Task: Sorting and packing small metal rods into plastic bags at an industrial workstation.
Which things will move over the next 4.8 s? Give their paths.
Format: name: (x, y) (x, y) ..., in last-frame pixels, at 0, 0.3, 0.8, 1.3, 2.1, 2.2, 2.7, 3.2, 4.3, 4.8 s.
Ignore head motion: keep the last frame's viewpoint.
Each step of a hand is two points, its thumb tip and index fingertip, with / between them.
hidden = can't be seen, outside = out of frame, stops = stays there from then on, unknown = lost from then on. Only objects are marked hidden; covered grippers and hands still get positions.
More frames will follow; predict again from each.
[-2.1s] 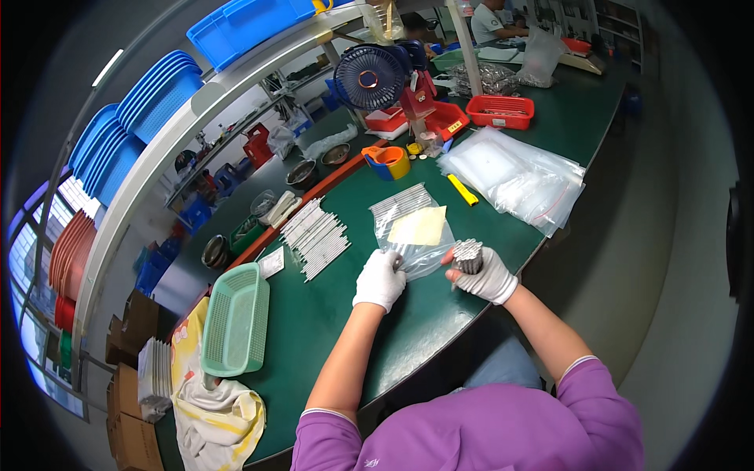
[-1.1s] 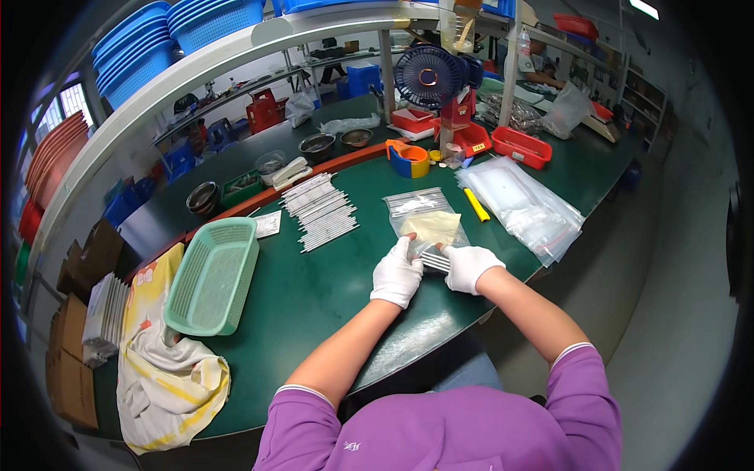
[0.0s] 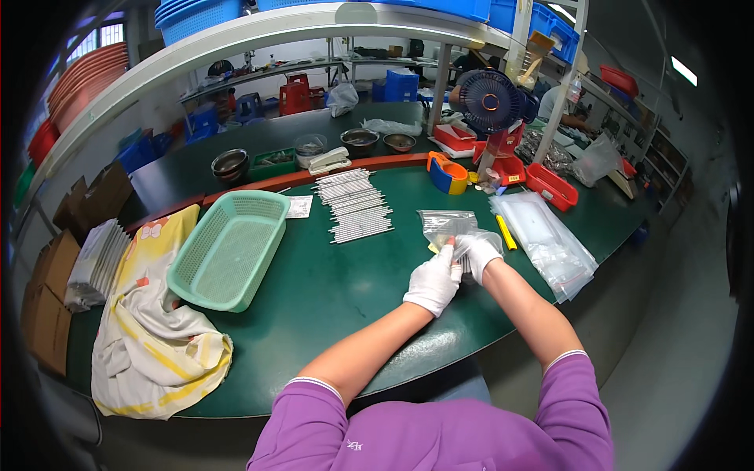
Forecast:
clear plastic zip bag: (451, 233) (443, 232) (438, 235) (433, 236) (436, 239) (436, 237) (437, 243) (440, 248) (440, 253) (445, 258)
thick bundle of metal rods: (463, 253) (447, 242) hidden hidden hidden hidden hidden hidden hidden hidden
left hand: (452, 262)/(449, 239) (446, 253)/(440, 230) (451, 252)/(447, 228) (444, 243)/(440, 221) (456, 255)/(452, 233) (453, 256)/(451, 234) (461, 276)/(457, 253) (467, 290)/(463, 265) (460, 304)/(452, 268) (457, 314)/(450, 280)
right hand: (443, 242)/(439, 237) (442, 258)/(444, 250) (440, 259)/(440, 252) (432, 255)/(431, 247) (446, 261)/(446, 255) (439, 259)/(441, 254) (446, 268)/(447, 257) (452, 268)/(455, 253) (458, 277)/(451, 264) (476, 274)/(473, 274)

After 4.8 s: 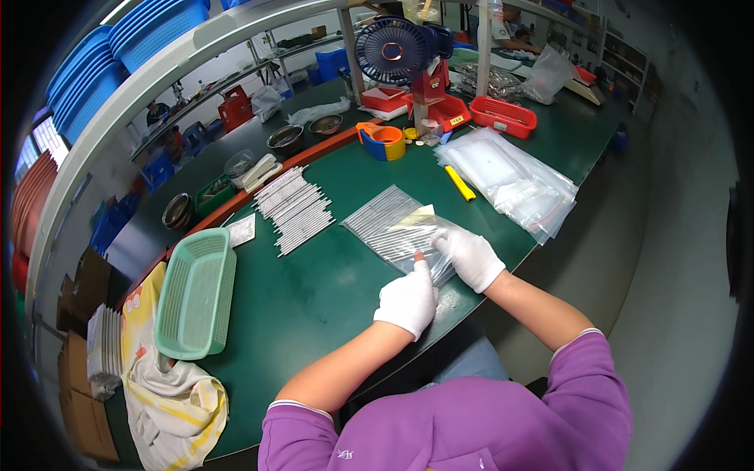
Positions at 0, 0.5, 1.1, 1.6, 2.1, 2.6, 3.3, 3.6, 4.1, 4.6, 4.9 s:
clear plastic zip bag: (401, 233) (406, 232) (402, 233) (376, 177) (362, 162) (406, 152) (400, 187) (402, 174) stops
batch of metal rods: (302, 224) (302, 224) (302, 224) (302, 224) (302, 224) (302, 224) (302, 224) (302, 224) (291, 226) (300, 225) (304, 261)
left hand: (431, 288)/(414, 254) (428, 292)/(412, 257) (418, 284)/(406, 255) (332, 154)/(338, 166) (305, 124)/(307, 125) (363, 136)/(370, 136) (398, 217)/(393, 193) (398, 205)/(391, 187) (315, 286)/(297, 267) (326, 283)/(301, 262) (331, 281)/(284, 256)
right hand: (438, 241)/(437, 240) (430, 251)/(430, 246) (439, 258)/(429, 247) (400, 138)/(403, 139) (377, 101)/(378, 98) (425, 133)/(435, 89) (419, 170)/(428, 155) (406, 188)/(403, 174) (319, 223)/(310, 213) (297, 211)/(301, 204) (299, 244)/(298, 235)

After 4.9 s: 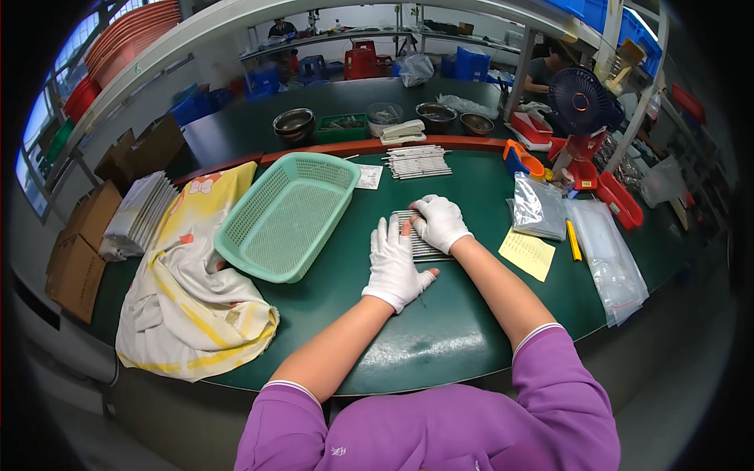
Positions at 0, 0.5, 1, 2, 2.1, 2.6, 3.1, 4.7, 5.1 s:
batch of metal rods: (421, 238) (417, 254) (428, 248) (432, 254) stops
small bunch of metal rods: hidden hidden hidden (466, 188) (466, 193) (438, 181) (435, 208) (421, 191) (425, 209)
left hand: (432, 268)/(401, 223) (421, 261)/(388, 228) (373, 235)/(363, 210) (399, 232)/(399, 216) (403, 229)/(407, 217) (396, 228)/(405, 219) (391, 228)/(397, 221) (380, 228)/(386, 220) (388, 243)/(384, 237)
right hand: (414, 218)/(414, 209) (422, 252)/(418, 224) (414, 217)/(414, 193) (473, 188)/(471, 184) (478, 198)/(475, 191) (436, 169)/(434, 164) (456, 207)/(457, 202) (430, 198)/(429, 192) (445, 205)/(443, 201)

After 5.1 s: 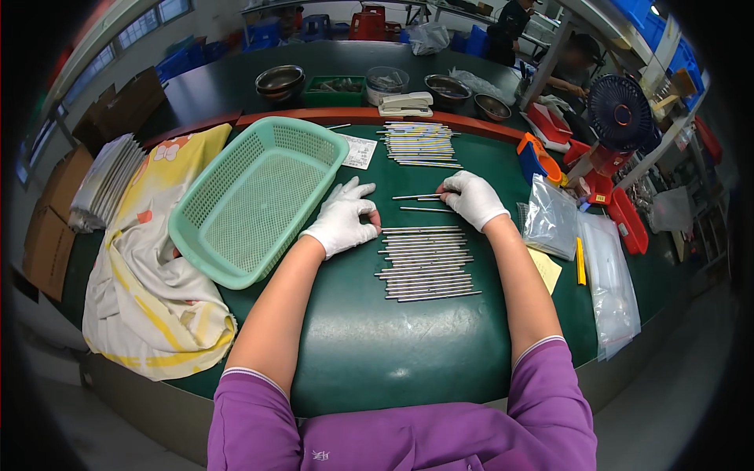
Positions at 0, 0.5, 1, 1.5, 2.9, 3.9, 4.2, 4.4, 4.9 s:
small bunch of metal rods: (422, 197) (424, 201) (416, 202) (437, 203) (496, 131) (414, 214) (413, 211) (410, 211) hidden
left hand: (374, 233)/(370, 226) (386, 224)/(379, 221) (386, 222)/(378, 212) (387, 228)/(378, 226) (363, 223)/(375, 212) (390, 247)/(382, 197) (384, 227)/(381, 194) (379, 216)/(386, 190) (379, 223)/(401, 204)
right hand: (445, 197)/(443, 191) (450, 209)/(446, 198) (433, 210)/(431, 199) (455, 216)/(454, 207) (481, 149)/(486, 149) (420, 233)/(415, 204) (420, 222)/(417, 196) (423, 215)/(416, 195) (417, 242)/(415, 236)

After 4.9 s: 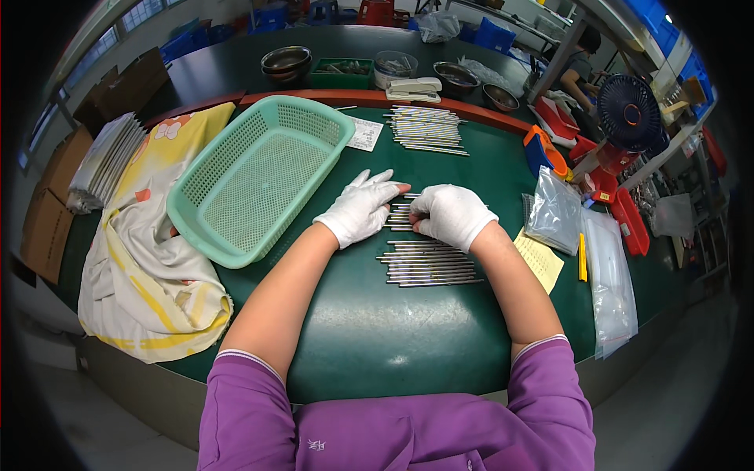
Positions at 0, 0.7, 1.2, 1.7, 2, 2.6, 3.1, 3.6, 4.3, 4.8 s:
batch of metal rods: (428, 252) (428, 252) (428, 252) (428, 252) (428, 252) (428, 252) (428, 252) (428, 252) (412, 248) (411, 250)
thin metal rod: hidden (440, 197) (429, 218) hidden hidden hidden hidden hidden hidden hidden
thin metal rod: hidden hidden hidden hidden (415, 239) (444, 214) (423, 241) (420, 238) hidden hidden
left hand: (382, 207)/(405, 188) (387, 215)/(405, 187) (400, 219)/(405, 190) (403, 225)/(406, 192) (400, 225)/(407, 191) (397, 223)/(405, 192) (406, 238)/(407, 189) (404, 242)/(406, 186) (408, 231)/(406, 186) (406, 226)/(407, 186)
right hand: (420, 227)/(419, 221) (441, 190)/(445, 180) (454, 217)/(453, 213) (433, 231)/(434, 225) (433, 239)/(434, 234) (441, 213)/(441, 200) (451, 241)/(454, 231) (441, 238)/(446, 233) (421, 258)/(423, 251) (426, 255)/(428, 249)

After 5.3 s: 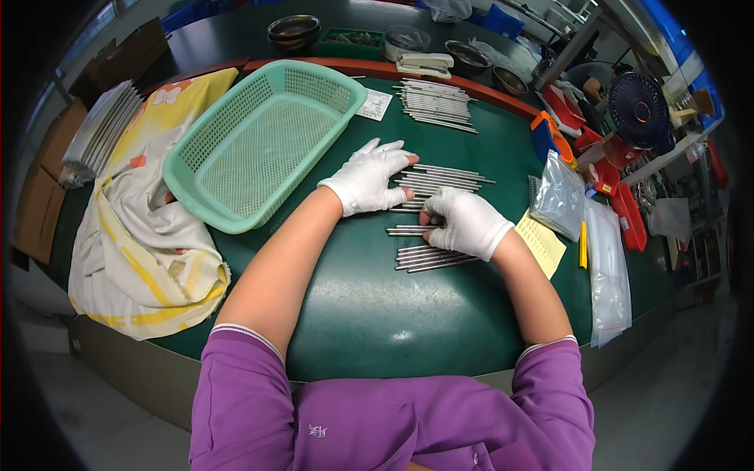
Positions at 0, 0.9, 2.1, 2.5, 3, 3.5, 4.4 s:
batch of metal rods: (422, 224) (419, 225) (419, 222) (419, 221) (420, 222) (418, 219) (439, 198)
handful of metal rods: hidden hidden hidden hidden hidden (411, 232) (503, 190)
right hand: (432, 235)/(432, 223) (430, 238)/(426, 221) (429, 240)/(427, 217) (430, 240)/(429, 214) (432, 240)/(431, 222) (430, 237)/(427, 223) (492, 201)/(491, 186)

